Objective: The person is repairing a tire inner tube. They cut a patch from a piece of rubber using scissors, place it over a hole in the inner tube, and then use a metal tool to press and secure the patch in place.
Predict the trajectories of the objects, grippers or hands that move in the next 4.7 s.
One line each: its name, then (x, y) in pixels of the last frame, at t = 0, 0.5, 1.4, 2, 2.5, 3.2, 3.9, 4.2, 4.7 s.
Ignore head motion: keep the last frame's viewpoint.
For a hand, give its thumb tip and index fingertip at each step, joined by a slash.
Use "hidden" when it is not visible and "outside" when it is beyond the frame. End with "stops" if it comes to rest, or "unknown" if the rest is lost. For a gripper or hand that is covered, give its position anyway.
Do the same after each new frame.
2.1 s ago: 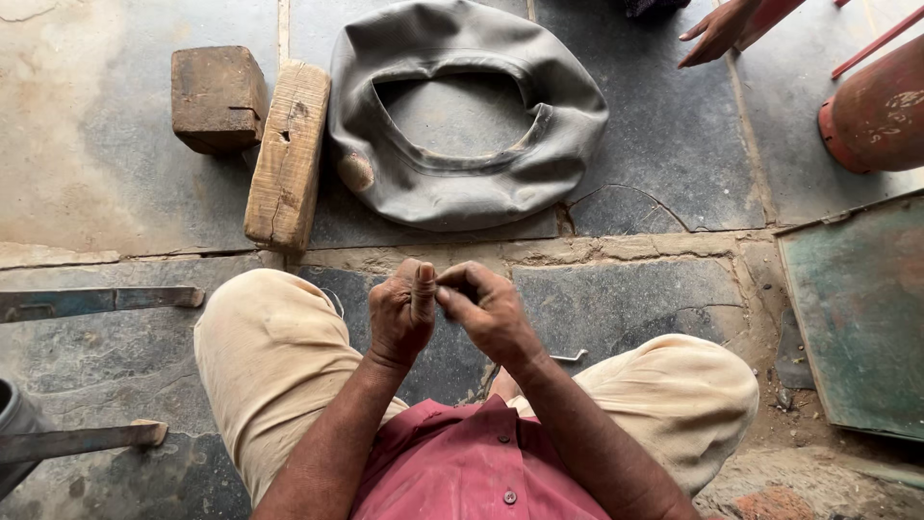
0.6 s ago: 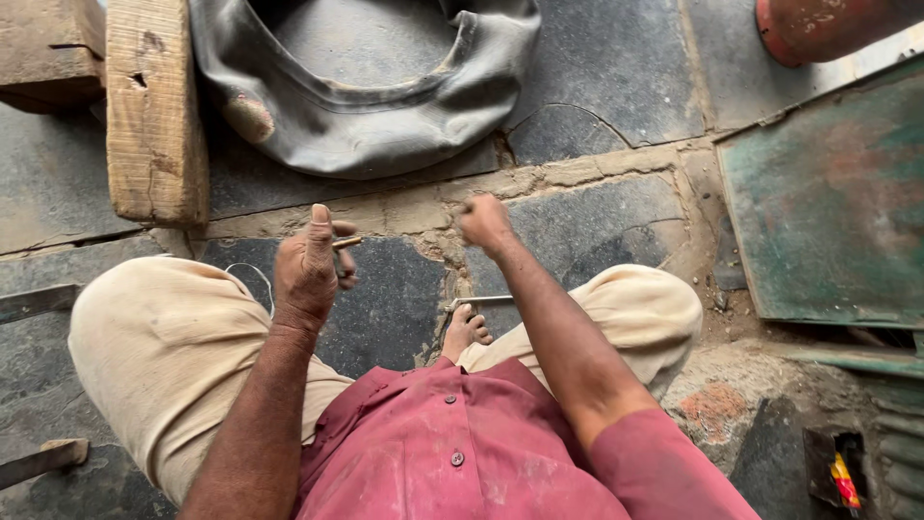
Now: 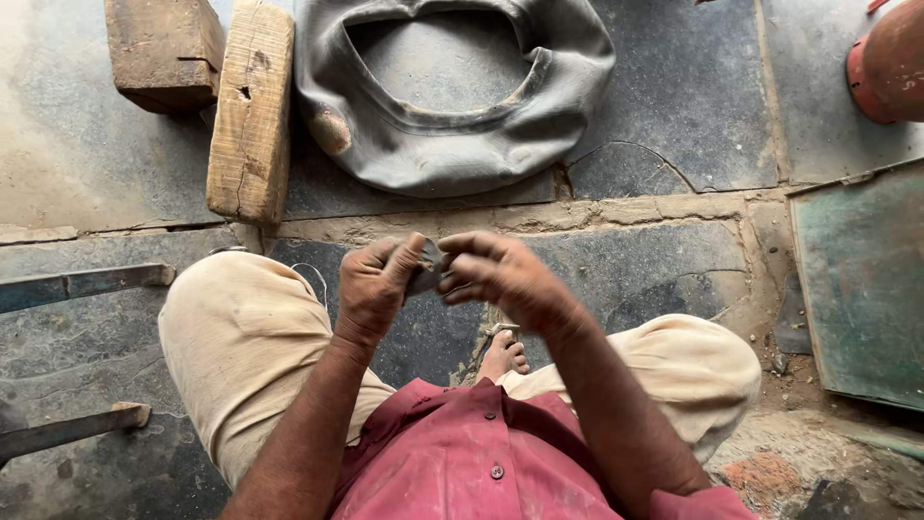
brass valve stem: (429, 263) (441, 278) (449, 296) (459, 267) (475, 286) (336, 237) (420, 318) hidden hidden
round black rubber washer: (426, 272) (441, 265) (450, 280) (486, 285) (499, 293) (476, 260) (460, 236) stops
left hand: (418, 240)/(427, 258) (435, 250)/(435, 257) (440, 290)/(434, 279) (432, 264)/(439, 242) (465, 307)/(467, 283) (327, 264)/(349, 240) (415, 322)/(420, 306) (389, 292)/(392, 276) (446, 252)/(439, 244)
right hand: (461, 263)/(446, 250) (457, 289)/(440, 250) (462, 312)/(466, 279) (503, 278)/(492, 268) (522, 267)/(504, 264) (556, 225)/(589, 167) (705, 317)/(707, 300) (722, 410)/(727, 391) (551, 452)/(566, 461)

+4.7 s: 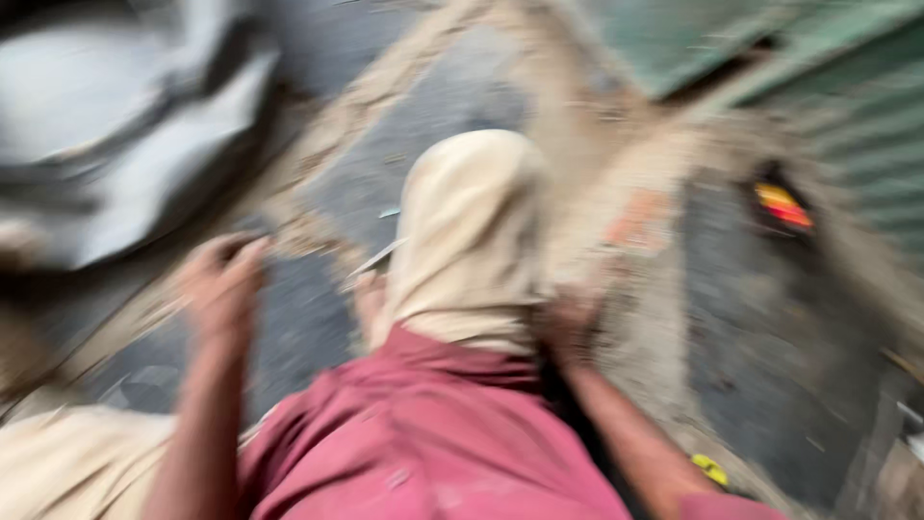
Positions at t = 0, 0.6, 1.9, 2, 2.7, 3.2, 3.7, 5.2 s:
yellow-handled scissors: (707, 469) (707, 469) (707, 469) (707, 469) hidden hidden (5, 246) (127, 358)
long light wooden block: outside outside outside outside outside outside outside (9, 319)
grey deflated inner tube: (108, 101) (108, 101) (108, 101) (108, 101) (108, 101) (108, 101) (158, 141) (175, 154)
left hand: (257, 246)/(253, 241) (328, 284)/(319, 291) unknown
right hand: (527, 303)/(546, 299) (569, 304)/(578, 284) (625, 252)/(632, 246) (658, 266)/(666, 259) (599, 273)/(605, 264) (544, 177)/(549, 164) (202, 233)/(198, 231) (273, 213)/(248, 208)

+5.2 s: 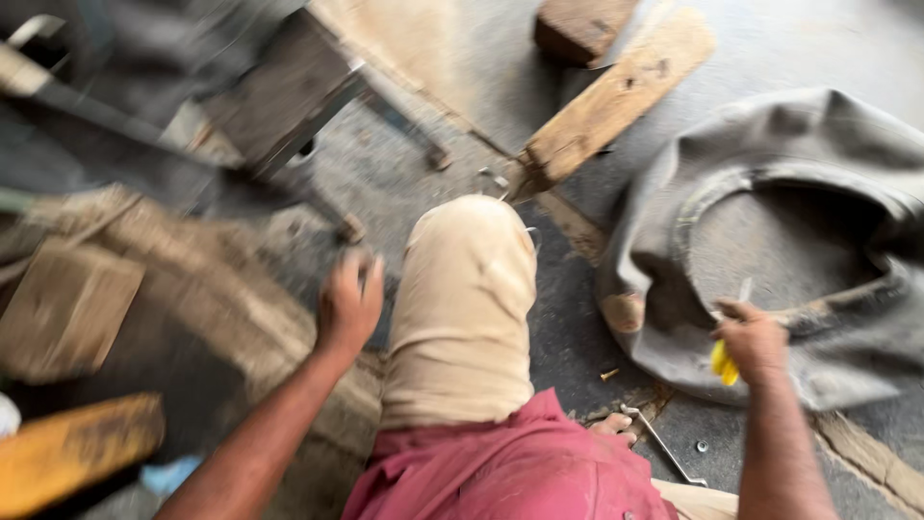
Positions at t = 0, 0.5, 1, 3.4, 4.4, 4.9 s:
yellow-handled scissors: (732, 335) (802, 377) (809, 356) (772, 403) (620, 93) (696, 148)
long light wooden block: (618, 98) (618, 98) (618, 98) (618, 98) (626, 88) (679, 115)
grey deflated inner tube: (780, 253) (798, 256) stops
left hand: (379, 274)/(370, 269) (242, 269)/(162, 249) outside (278, 156)/(273, 151) (320, 122)/(332, 66) (325, 114)/(325, 77)
right hand: (720, 328)/(718, 300) (781, 327)/(812, 274) (761, 311)/(783, 257) (695, 310)/(713, 293) (519, 155)/(560, 94) (625, 206)/(687, 164)

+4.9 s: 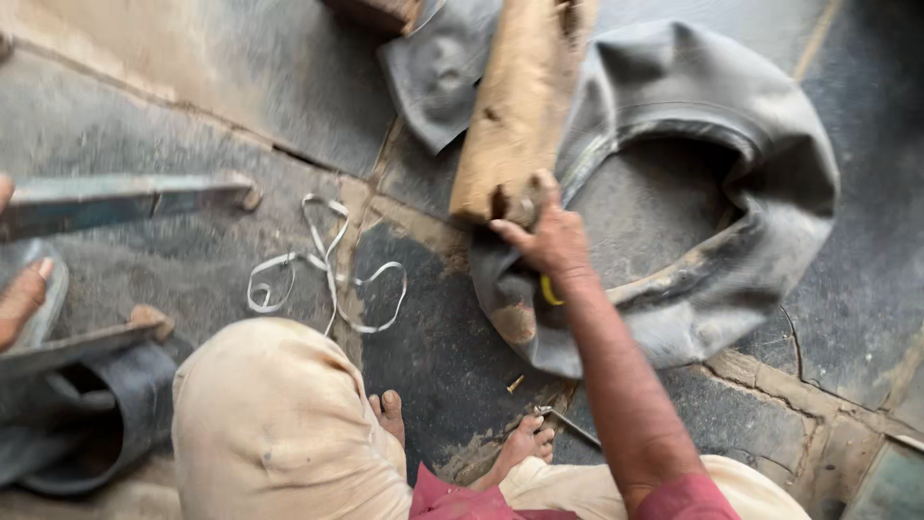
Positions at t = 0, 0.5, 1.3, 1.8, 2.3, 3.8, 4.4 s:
yellow-handled scissors: (541, 267) (521, 254) (446, 209) (519, 276) outside outside (566, 482)
grey rubber sheet: (437, 75) (440, 93) (509, 323) (464, 349) outside (629, 519) (564, 503)
long light wooden block: (523, 101) (517, 117) (503, 96) (495, 92) stops
left hand: (65, 260)/(37, 212) (425, 124)/(389, 128) (299, 281)/(298, 305) (387, 387)/(396, 400) (579, 477)/(558, 435) (608, 449)/(616, 461) (529, 425)/(549, 431)
right hand: (496, 226)/(544, 165) (485, 231)/(556, 173) (404, 187)/(472, 149) (497, 216)/(480, 224) outside (624, 488)/(672, 456) outside/(587, 467)

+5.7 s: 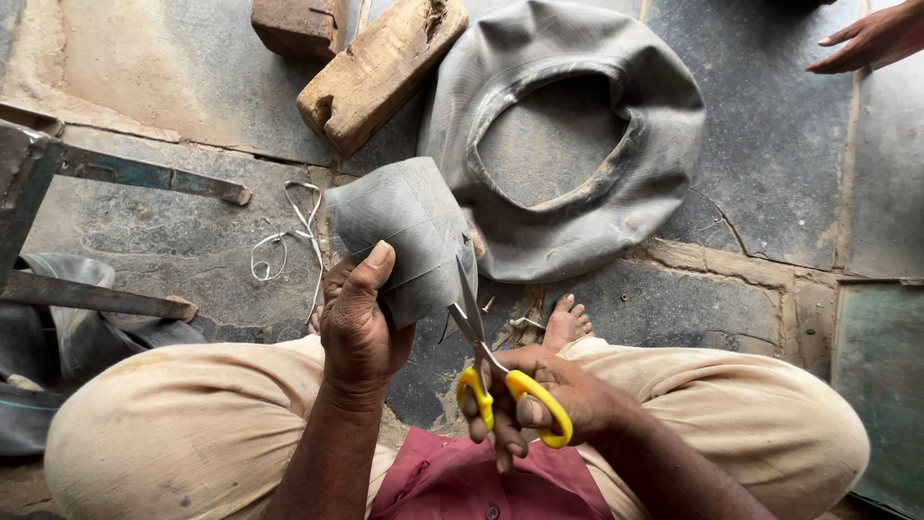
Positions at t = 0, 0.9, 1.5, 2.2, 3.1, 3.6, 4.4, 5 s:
yellow-handled scissors: (484, 354) (485, 346) (487, 348) (501, 327) (511, 358) (506, 357) (495, 347) (491, 347)
grey rubber sheet: (404, 234) (411, 246) (414, 242) (449, 248) (467, 290) (482, 310) (473, 279) (473, 281)
left hand: (378, 253)/(395, 232) (383, 255)/(394, 237) (426, 281)/(440, 280) (460, 296)/(467, 310) (425, 272)/(466, 247) (423, 266)/(450, 272) (450, 273)/(460, 283) (452, 275)/(464, 287)
right hand: (536, 412)/(472, 404) (533, 385)/(475, 395) (495, 381)/(478, 384) (526, 368)/(484, 372) (585, 449)/(475, 402) (567, 425)/(484, 408) (521, 405)/(483, 381) (515, 398)/(482, 380)

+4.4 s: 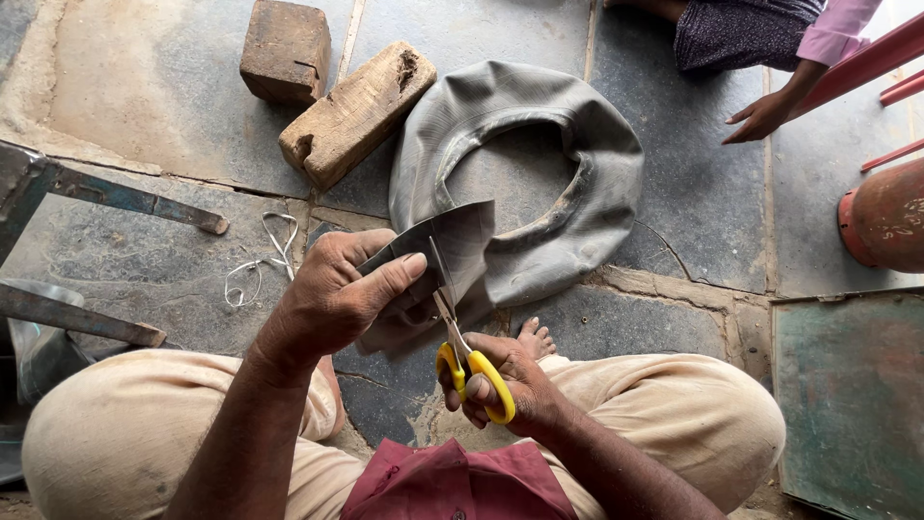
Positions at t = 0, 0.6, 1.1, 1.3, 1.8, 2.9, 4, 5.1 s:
yellow-handled scissors: (456, 338) (453, 340) (456, 338) (457, 338) (453, 338) (466, 320) (460, 338) (467, 334)
grey rubber sheet: (433, 267) (432, 269) (429, 299) (436, 282) (421, 319) (393, 338) stops
left hand: (414, 264)/(423, 277) (415, 269)/(427, 281) (423, 282)/(431, 302) (422, 286)/(427, 308) (423, 304)/(434, 317) (427, 281)/(438, 286) (428, 301)/(436, 308) (431, 292)/(442, 298)
right hand: (478, 383)/(447, 374) (474, 380)/(447, 375) (475, 382)/(450, 371) (471, 377)/(449, 374) (472, 381)/(446, 376) (471, 373)/(441, 339) (472, 392)/(451, 371) (463, 384)/(455, 353)

